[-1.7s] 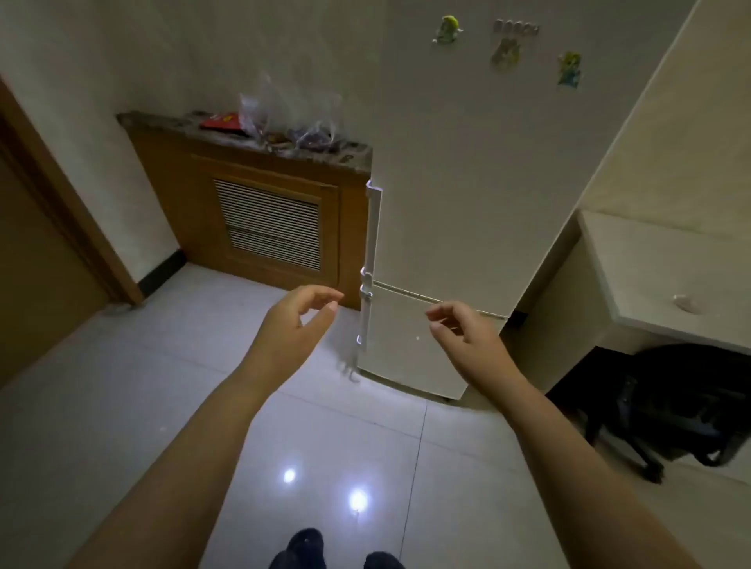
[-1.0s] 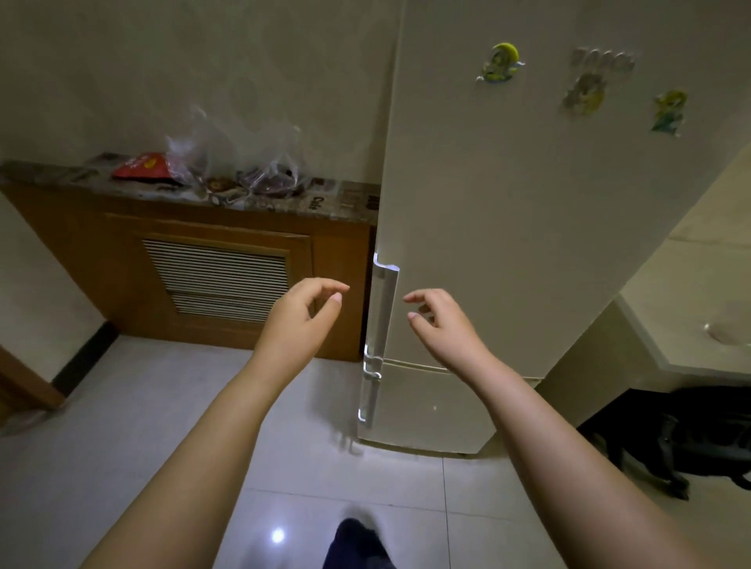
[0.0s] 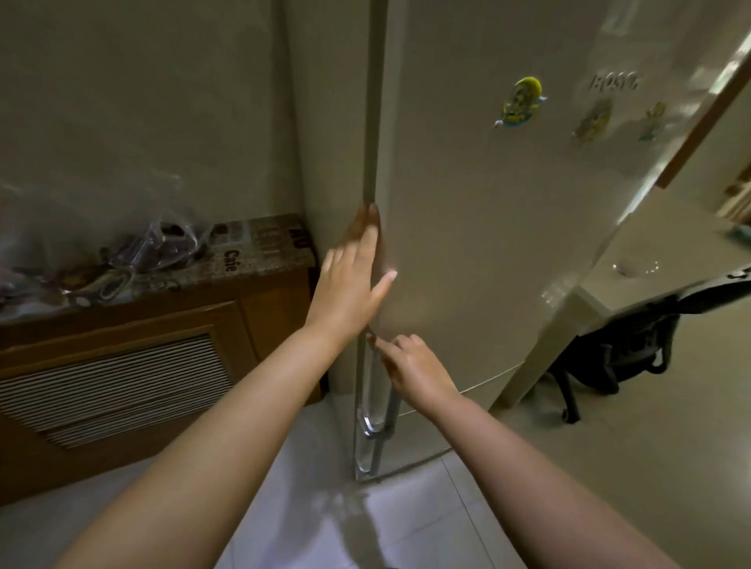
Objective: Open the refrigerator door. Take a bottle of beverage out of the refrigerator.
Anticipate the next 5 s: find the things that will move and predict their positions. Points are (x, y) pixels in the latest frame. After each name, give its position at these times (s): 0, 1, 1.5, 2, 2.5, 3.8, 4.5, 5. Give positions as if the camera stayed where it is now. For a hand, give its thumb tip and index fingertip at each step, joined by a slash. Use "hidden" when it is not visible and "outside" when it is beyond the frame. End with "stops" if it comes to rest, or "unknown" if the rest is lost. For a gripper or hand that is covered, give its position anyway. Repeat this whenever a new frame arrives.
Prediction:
white upper refrigerator door: (499, 205) (665, 342) (740, 325) (748, 295) (735, 295) (521, 397) stops
left hand: (399, 269)/(368, 207) outside outside outside outside outside outside outside
right hand: (392, 364)/(372, 336) outside outside outside outside outside outside outside

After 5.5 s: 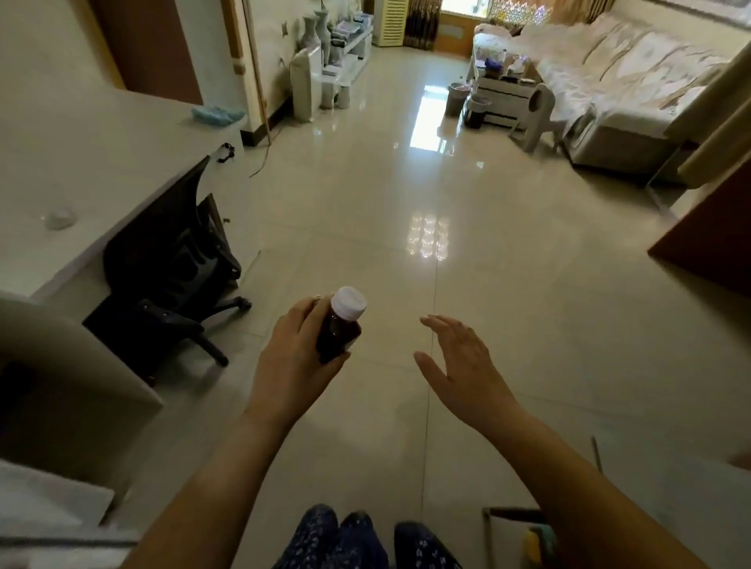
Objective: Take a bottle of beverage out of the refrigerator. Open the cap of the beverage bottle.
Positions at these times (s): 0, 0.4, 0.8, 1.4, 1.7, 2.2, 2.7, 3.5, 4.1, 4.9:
bottle of dark red beverage: (334, 333) (279, 264) (199, 224) (54, 211) (19, 219) (24, 224) (26, 231) stops
white bottle cap: (349, 302) (284, 224) (197, 178) (30, 162) outside outside outside outside outside outside
left hand: (346, 353)/(331, 296) (296, 266)/(269, 227) (223, 217)/(181, 188) (78, 195)/(22, 178) (34, 200)/outside (38, 203)/outside (31, 199)/outside stops
right hand: (418, 352)/(421, 317) (342, 238)/(340, 222) (256, 177)/(246, 164) (110, 158)/(96, 151) (56, 163)/(41, 156) (2, 164)/outside outside outside outside (2, 181)/outside

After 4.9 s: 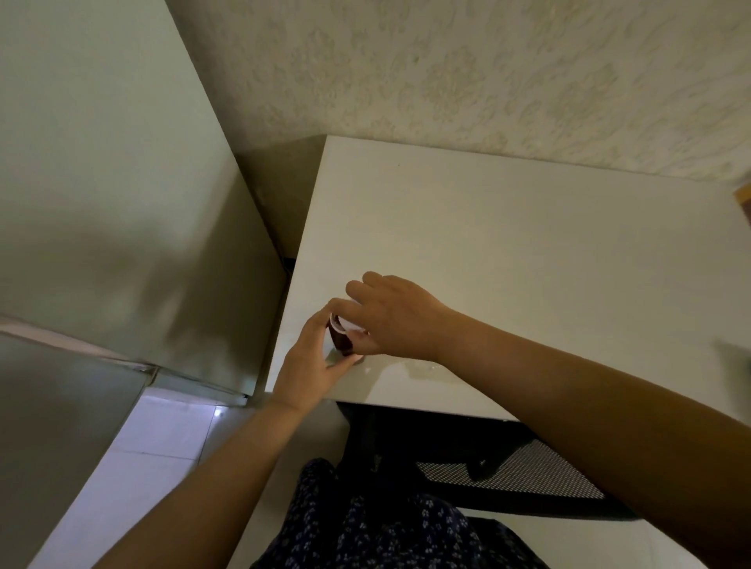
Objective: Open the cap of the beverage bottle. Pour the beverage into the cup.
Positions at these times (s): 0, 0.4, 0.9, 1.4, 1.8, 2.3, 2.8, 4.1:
bottle of dark red beverage: (341, 340) (349, 334) (350, 333) (349, 324) (354, 308) (351, 299) (347, 295) (350, 303)
white bottle cap: (350, 321) (494, 333) (495, 346) (499, 343) (499, 343) (499, 343) (499, 343) hidden
left hand: (365, 352)/(342, 309) (363, 356)/(336, 298) (365, 353)/(340, 300) (365, 339)/(351, 294) (358, 331)/(371, 284) (350, 324)/(376, 281) (342, 316)/(380, 281) (368, 319)/(350, 271)
right hand: (353, 338)/(343, 308) (485, 337)/(497, 322) (486, 352)/(502, 330) (404, 365)/(436, 313) (412, 355)/(437, 306) (411, 356)/(437, 305) (414, 353)/(438, 305) (461, 362)/(465, 328)

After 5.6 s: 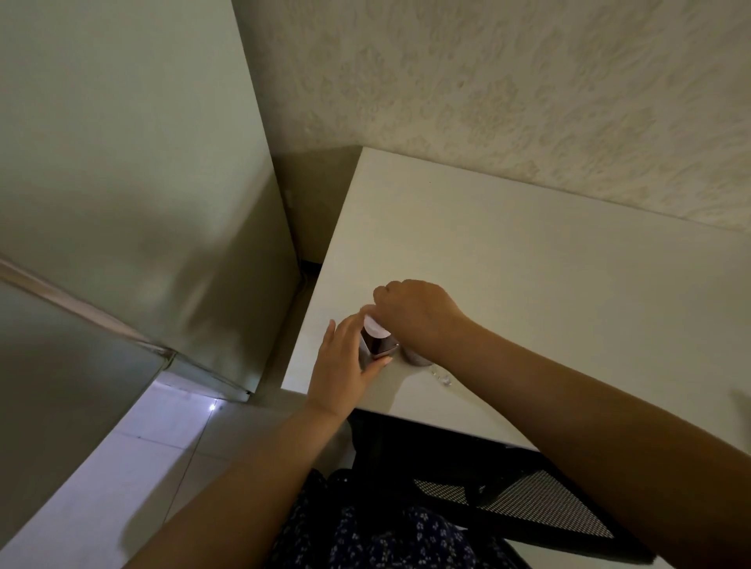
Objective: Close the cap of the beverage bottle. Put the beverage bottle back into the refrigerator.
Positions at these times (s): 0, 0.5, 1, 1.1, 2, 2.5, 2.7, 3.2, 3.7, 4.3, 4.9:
bottle of dark red beverage: (377, 344) (374, 346) (372, 345) (373, 345) (378, 342) (265, 415) (172, 559) outside hidden hidden outside
white bottle cap: (377, 325) (372, 324) (372, 320) (374, 318) (382, 324) (274, 435) outside hidden hidden hidden hidden
left hand: (396, 352)/(371, 314) (394, 352)/(371, 319) (392, 351)/(371, 316) (392, 352)/(372, 315) (391, 358)/(376, 315) (286, 450)/(252, 398) outside unknown
right hand: (375, 315)/(376, 298) (361, 325)/(362, 305) (371, 329)/(375, 312) (366, 322)/(380, 307) (425, 356)/(420, 320) (366, 434)/(353, 386) (289, 559)/(274, 495) outside unknown

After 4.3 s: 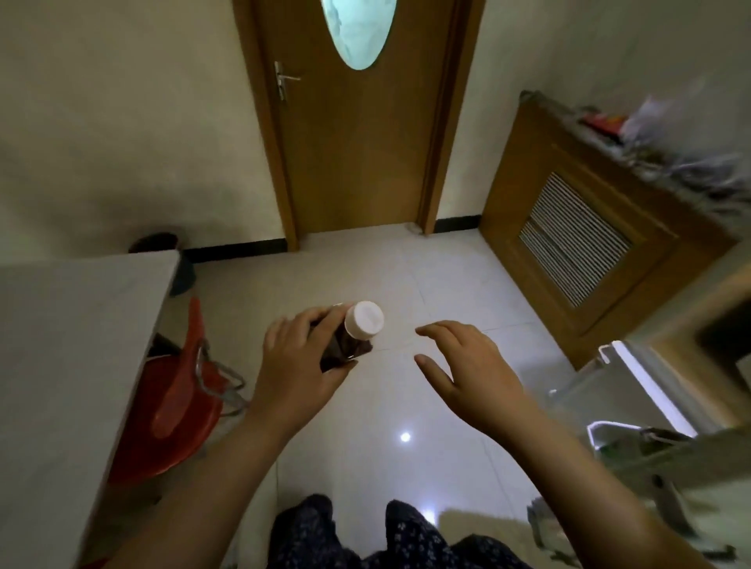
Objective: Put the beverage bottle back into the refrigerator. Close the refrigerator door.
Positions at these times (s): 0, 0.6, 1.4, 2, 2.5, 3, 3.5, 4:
white upper refrigerator door: (669, 499) (669, 499) (669, 499) (669, 499) (669, 499) outside outside outside
bottle of dark red beverage: (341, 339) (528, 224) outside outside outside outside hidden hidden
white bottle cap: (365, 319) (557, 197) outside outside hidden hidden hidden hidden
left hand: (352, 365)/(340, 306) (526, 231)/(552, 179) outside outside outside outside outside outside
right hand: (417, 356)/(418, 333) (576, 231)/(597, 222) outside outside outside (715, 238)/outside outside outside

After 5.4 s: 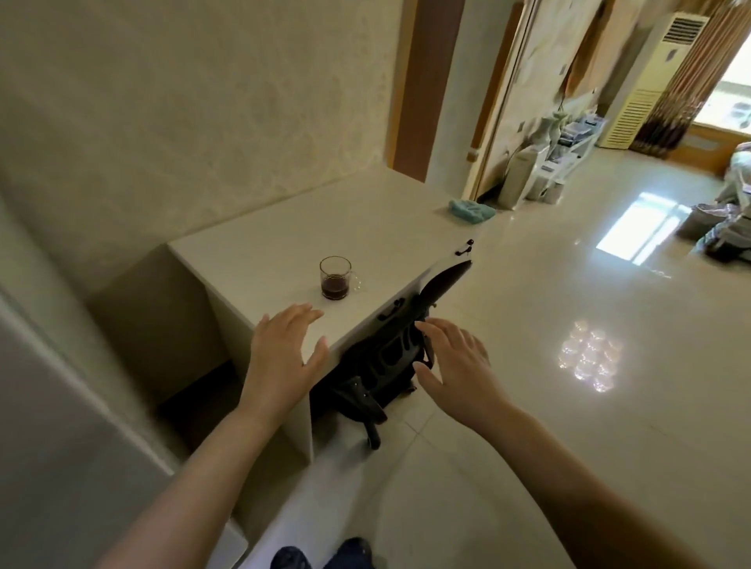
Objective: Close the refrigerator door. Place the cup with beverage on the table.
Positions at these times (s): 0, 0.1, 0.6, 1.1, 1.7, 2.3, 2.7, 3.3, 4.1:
clear glass cup with handle: (336, 278) (336, 278) (336, 278) (336, 276) (337, 277) (295, 291) (296, 444) outside hidden
left hand: (325, 333)/(321, 308) (328, 310)/(319, 285) (338, 283)/(309, 258) (350, 274)/(318, 260) (352, 272)/(321, 258) (315, 289)/(276, 274) (327, 409)/(271, 448) unknown
right hand: (416, 359)/(418, 318) (407, 321)/(409, 287) (377, 258)/(373, 239) (366, 257)/(356, 244) (364, 266)/(357, 254) (332, 262)/(315, 247) (309, 365)/(268, 363) unknown

